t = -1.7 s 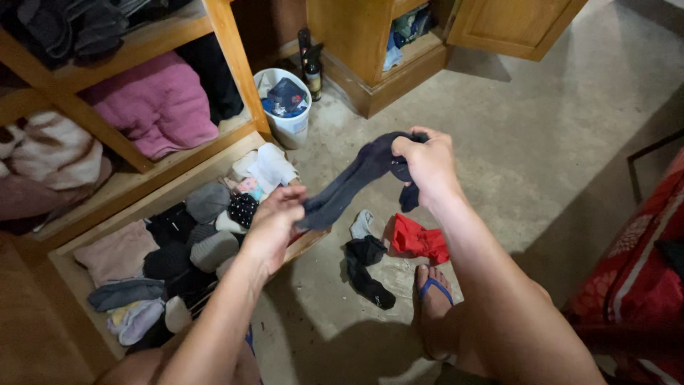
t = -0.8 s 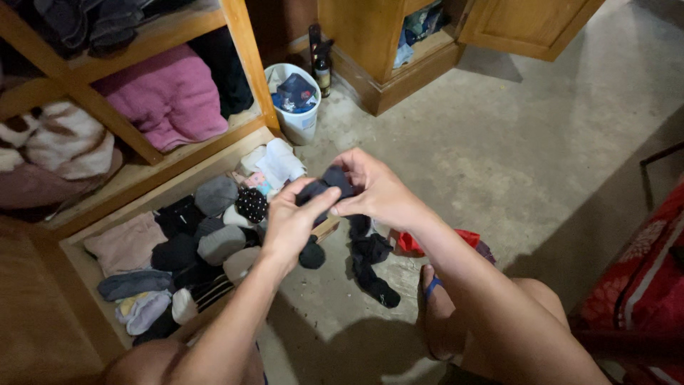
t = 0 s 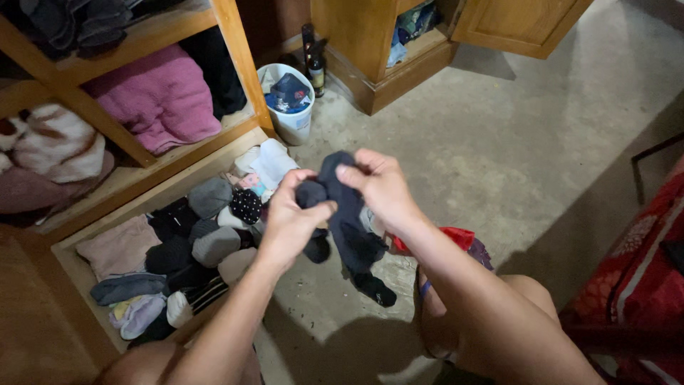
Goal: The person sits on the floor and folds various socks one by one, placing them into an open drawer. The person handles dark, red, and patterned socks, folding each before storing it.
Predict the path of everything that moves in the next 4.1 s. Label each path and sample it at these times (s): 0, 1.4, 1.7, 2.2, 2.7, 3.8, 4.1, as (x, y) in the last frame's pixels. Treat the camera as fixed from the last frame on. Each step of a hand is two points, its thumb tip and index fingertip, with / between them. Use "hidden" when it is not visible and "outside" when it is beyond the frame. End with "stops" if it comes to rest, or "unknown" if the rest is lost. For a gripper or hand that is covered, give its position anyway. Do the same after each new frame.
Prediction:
dark gray sock: (312, 209) (296, 200) (309, 227) (317, 220) (310, 214) (316, 214) (310, 225)
dark gray sock: (347, 209) (375, 179) (343, 190) (341, 209) (335, 198) (332, 185) (333, 197)
left hand: (334, 204)/(321, 180) (288, 176)/(295, 172) (317, 189)/(329, 178) (320, 190)/(330, 196) (322, 186)/(312, 184) (327, 190)/(326, 178) (319, 197)/(327, 182)
right hand: (337, 171)/(338, 172) (376, 153)/(373, 145) (354, 164)/(349, 153) (348, 165)/(358, 161) (341, 193)/(334, 167) (337, 190)/(329, 175) (344, 187)/(336, 183)

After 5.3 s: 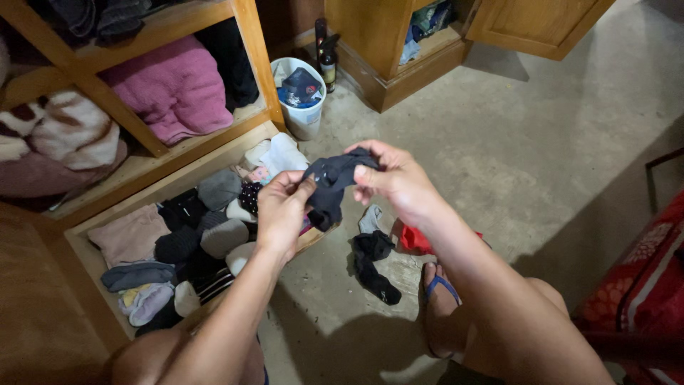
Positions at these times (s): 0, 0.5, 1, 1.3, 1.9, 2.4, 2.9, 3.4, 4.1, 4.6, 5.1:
dark gray sock: (326, 199) (326, 202) (328, 206) (329, 201) (331, 194) (333, 200) (350, 185) (334, 190) (314, 188) (337, 202) (336, 198)
dark gray sock: (341, 173) (337, 193) (336, 187) (337, 184) (340, 179) (338, 181) (353, 172) (334, 190) (314, 188) (337, 202) (336, 198)
left hand: (312, 179)/(314, 178) (318, 176)/(329, 172) (332, 186)/(332, 180) (340, 195)/(336, 182) (335, 188)/(332, 190) (327, 184)/(336, 188) (329, 201)/(340, 199) (329, 189)/(337, 185) (305, 182)/(306, 176) (326, 190)/(333, 197) (309, 171)/(320, 179)
right hand: (354, 170)/(347, 158) (351, 197)/(338, 182) (347, 184)/(345, 165) (345, 187)/(340, 171) (345, 179)/(345, 171) (340, 178)/(353, 162) (357, 157)/(376, 143) (349, 185)/(347, 166) (311, 216)/(333, 159) (364, 177)/(356, 176) (347, 180)/(346, 183)

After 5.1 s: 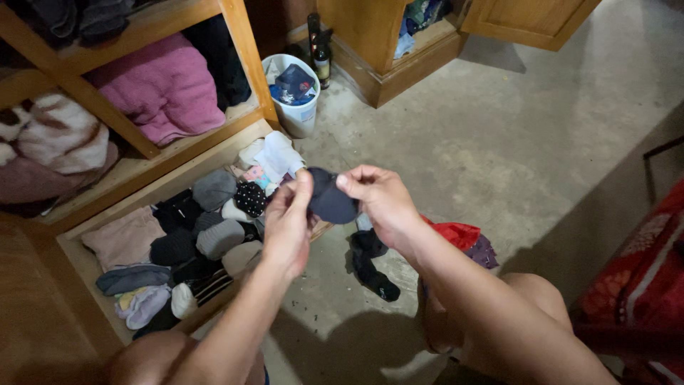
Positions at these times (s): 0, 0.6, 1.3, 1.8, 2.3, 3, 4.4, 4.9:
dark gray sock: (331, 197) (311, 189) (331, 205) (343, 209) (321, 199) (329, 188) (324, 188) (308, 199)
dark gray sock: (331, 197) (311, 189) (331, 205) (343, 209) (321, 199) (329, 188) (324, 188) (308, 199)
left hand: (302, 170)/(314, 178) (278, 171)/(296, 168) (341, 191)/(333, 169) (330, 179)/(347, 183) (316, 173)/(307, 186) (334, 209)/(331, 170) (336, 199)/(329, 176) (299, 176)/(297, 192)
right hand: (342, 179)/(341, 182) (326, 196)/(328, 192) (336, 169)/(335, 177) (343, 160)/(346, 177) (326, 191)/(321, 186) (354, 154)/(322, 182) (352, 160)/(333, 178) (319, 189)/(313, 185)

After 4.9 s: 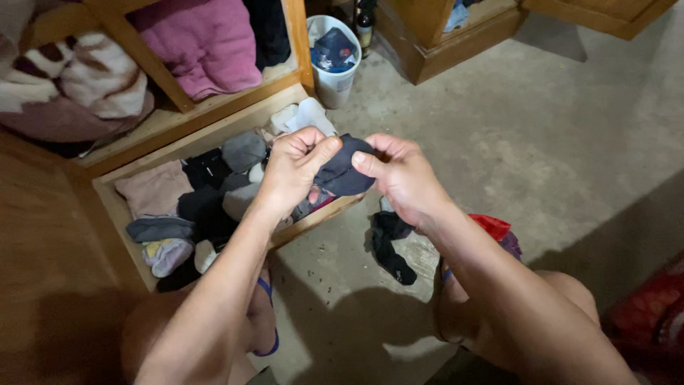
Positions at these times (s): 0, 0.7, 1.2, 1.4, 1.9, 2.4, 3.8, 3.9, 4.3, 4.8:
dark gray sock: (344, 167) (264, 188) (258, 162) (246, 162) (258, 167) (258, 172) (252, 166) stops
dark gray sock: (344, 167) (264, 188) (258, 162) (246, 162) (258, 167) (258, 172) (252, 166) stops
charcoal ankle sock: (384, 251) (384, 251) (384, 251) (384, 251) (384, 251) (384, 251) (368, 184) (362, 171) (314, 148) (303, 171)
black ankle sock: (390, 226) (390, 226) (390, 226) (390, 226) (390, 226) (390, 226) (383, 213) (375, 200) (348, 153) (419, 142)
left hand: (338, 141)/(333, 158) (272, 186)/(252, 176) (257, 160)/(231, 149) (243, 159)/(224, 148) (268, 179)/(252, 160) (268, 182)/(252, 163) (382, 196)/(367, 176) (373, 194)/(359, 159) (300, 141)/(303, 135) (284, 116)/(295, 131)
right hand: (357, 158)/(351, 153) (375, 152)/(384, 138) (375, 156)/(384, 141) (368, 159)/(375, 146) (361, 168)/(366, 155) (368, 167)/(373, 155) (387, 198)/(387, 145) (388, 198)/(387, 124) (377, 158)/(380, 153) (430, 127)/(435, 127)

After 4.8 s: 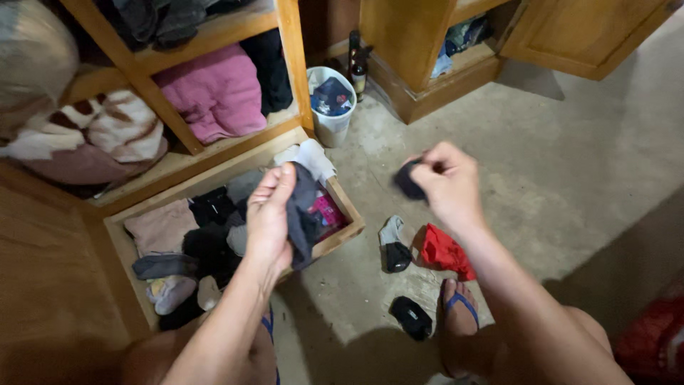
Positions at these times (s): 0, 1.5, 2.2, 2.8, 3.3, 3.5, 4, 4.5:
charcoal ankle sock: (301, 212) (360, 207) (321, 200) (333, 259) (326, 266) (304, 279) (320, 247) (291, 239)
black ankle sock: (409, 180) (413, 238) (432, 204) (392, 192) (391, 198) (384, 194) (372, 237) (378, 198)
left hand: (285, 167)/(296, 179) (332, 193)/(339, 193) (303, 178)/(292, 174) (352, 217)/(351, 216) (341, 231)/(352, 233) (352, 246)/(354, 223) (315, 172)/(328, 183) (312, 178)/(319, 184)
right hand: (417, 170)/(421, 170) (411, 154)/(403, 186) (450, 147)/(435, 153) (436, 152)/(433, 143) (434, 160)/(428, 152) (434, 173)/(422, 154) (386, 226)/(352, 191) (434, 187)/(421, 198)

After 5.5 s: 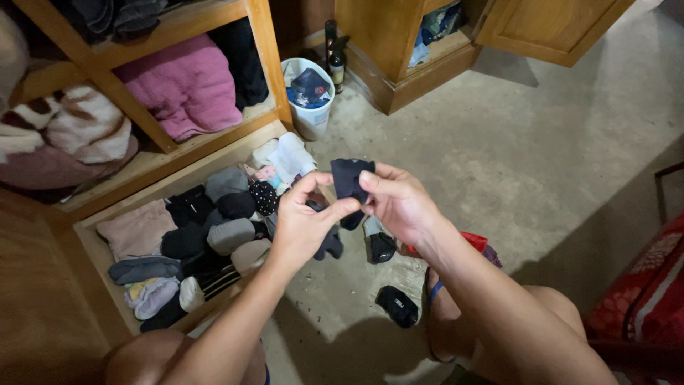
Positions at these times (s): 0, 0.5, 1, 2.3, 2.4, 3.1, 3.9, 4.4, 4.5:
charcoal ankle sock: (327, 242) (324, 249) (333, 254) (327, 253) (325, 253) (328, 270) (338, 256) (323, 233) (319, 221)
black ankle sock: (351, 185) (356, 188) (348, 198) (355, 198) (352, 185) (357, 200) (339, 185) (371, 177) (375, 175)
left hand: (354, 203)/(343, 185) (350, 203)/(342, 198) (343, 195)/(328, 202) (346, 200)/(344, 210) (349, 194)/(335, 210) (349, 199)/(356, 198) (324, 182)/(328, 176) (294, 167)/(302, 175) (308, 186)/(303, 169)
right hand: (364, 172)/(354, 172) (359, 177)/(355, 175) (370, 170)/(372, 183) (357, 192)/(354, 188) (358, 195)/(353, 186) (375, 181)/(361, 161) (357, 192)/(357, 179) (366, 179)/(360, 163) (373, 167)/(363, 166)

